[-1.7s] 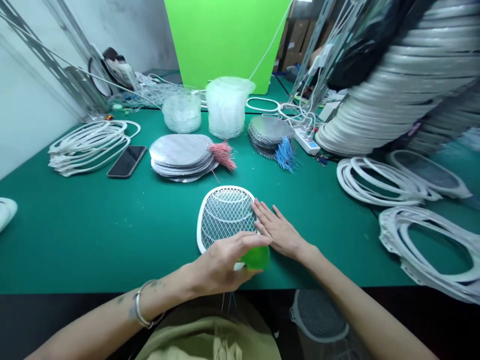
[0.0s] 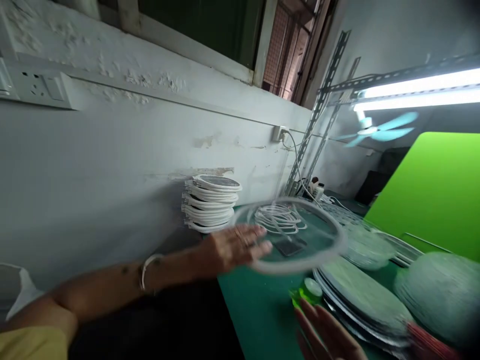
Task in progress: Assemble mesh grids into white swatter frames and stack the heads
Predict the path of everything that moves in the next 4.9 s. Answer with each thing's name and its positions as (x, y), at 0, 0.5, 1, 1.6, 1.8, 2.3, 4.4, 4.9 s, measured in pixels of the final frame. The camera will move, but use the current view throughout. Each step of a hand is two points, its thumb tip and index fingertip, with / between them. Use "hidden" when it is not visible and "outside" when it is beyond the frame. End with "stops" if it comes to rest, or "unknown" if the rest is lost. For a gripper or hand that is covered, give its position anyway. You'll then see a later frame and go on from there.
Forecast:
assembled white swatter head: (285, 236) (220, 178) (218, 179) (213, 174) (211, 177) (208, 177) (231, 178) (231, 178)
left hand: (249, 253)/(269, 246) (211, 182)/(218, 179) (201, 185)/(199, 170) (191, 178)/(194, 168) (188, 181)/(191, 171) (189, 184)/(196, 175) (282, 211)/(280, 207) (284, 220)/(284, 216)

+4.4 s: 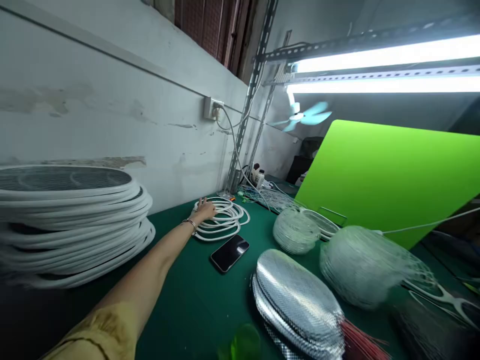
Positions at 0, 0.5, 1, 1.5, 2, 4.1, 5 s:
white oval swatter frame: hidden hidden (253, 188) outside outside stops
white oval swatter frame: hidden hidden (258, 182) hidden outside stops
left hand: (221, 211)/(219, 206) (225, 220)/(224, 215) (240, 203)/(239, 203) outside outside/(247, 325) outside unknown

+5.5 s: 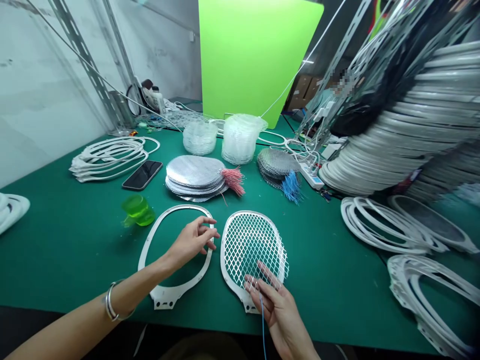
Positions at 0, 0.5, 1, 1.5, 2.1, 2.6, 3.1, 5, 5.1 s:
left hand: (219, 226)/(216, 223) (257, 262)/(262, 242) (251, 261)/(257, 242) (251, 318)/(266, 288) (250, 334)/(257, 332) (248, 336)/(255, 335) (253, 343)/(260, 346) (243, 210)/(243, 201) (246, 205)/(247, 193)
right hand: (257, 274)/(262, 266) (255, 271)/(257, 266) (278, 289)/(271, 297) (253, 276)/(244, 247) (255, 280)/(242, 255) (251, 297)/(242, 253) (249, 299)/(240, 251) (239, 117)/(241, 115) (239, 119)/(241, 115)

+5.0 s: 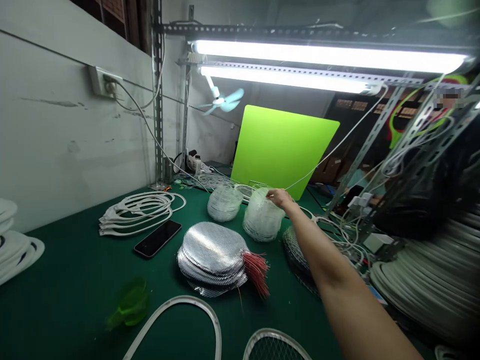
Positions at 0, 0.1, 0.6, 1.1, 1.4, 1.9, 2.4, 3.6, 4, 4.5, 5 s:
clear plastic ribbed spacer: hidden hidden (266, 194) (298, 174) outside outside outside outside outside outside outside
left hand: (266, 331)/(266, 311) (271, 323)/(272, 297) (268, 324)/(268, 306) outside outside (274, 333)/(275, 329) (276, 330)/(278, 338) (274, 341)/(278, 343) outside outside outside
right hand: (267, 195)/(269, 192) (267, 196)/(269, 193) (263, 202)/(266, 200) (308, 189)/(300, 181) outside outside outside outside/(288, 342) unknown

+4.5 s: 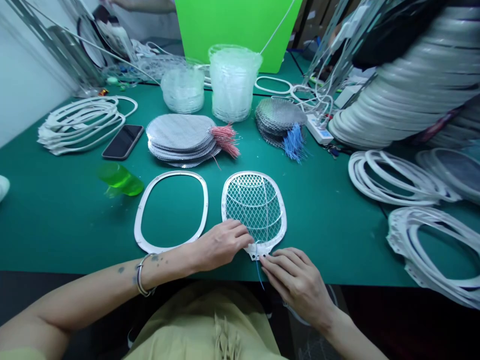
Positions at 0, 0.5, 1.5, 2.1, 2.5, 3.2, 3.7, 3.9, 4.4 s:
white oval swatter frame: (253, 211) (253, 211) (253, 211) (253, 211) (253, 211) (252, 212) (298, 227) stops
metal mesh with blue wire: (253, 209) (253, 209) (253, 209) (253, 209) (253, 209) (252, 210) (298, 228) stops
clear plastic ribbed spacer: (254, 208) (254, 208) (255, 208) (253, 209) (254, 210) (253, 210) (299, 228) stops
left hand: (243, 241)/(249, 245) (236, 240)/(253, 245) (244, 254)/(256, 252) (243, 254)/(257, 254) (245, 255)/(250, 257) (227, 212)/(234, 189) (257, 196)/(255, 176) (247, 183)/(243, 164) (273, 171)/(277, 169)
right hand: (269, 269)/(259, 260) (270, 267)/(260, 260) (265, 245)/(275, 253) (262, 246)/(273, 245) (257, 248)/(270, 243) (257, 242)/(269, 207) (323, 193)/(321, 195) (301, 121)/(304, 128) (299, 107)/(303, 107)

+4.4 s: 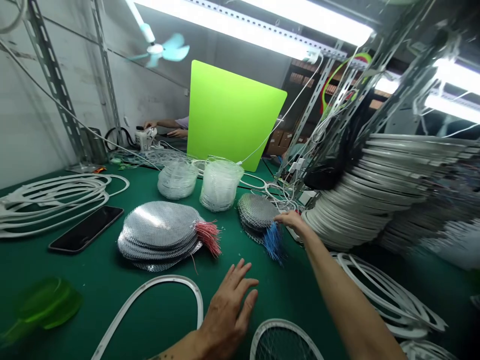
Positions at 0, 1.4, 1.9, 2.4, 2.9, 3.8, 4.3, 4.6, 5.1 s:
white oval swatter frame: (154, 328) outside outside outside outside stops
metal mesh with blue wire: (259, 208) outside outside outside outside outside outside outside outside
left hand: (257, 295)/(261, 287) outside outside/(126, 327) (139, 351)/(144, 326) (147, 304)/(151, 303) (155, 344)/(177, 314) (149, 342)/(175, 313) outside outside
right hand: (274, 211)/(277, 210) outside outside outside/(238, 355) outside outside outside outside unknown

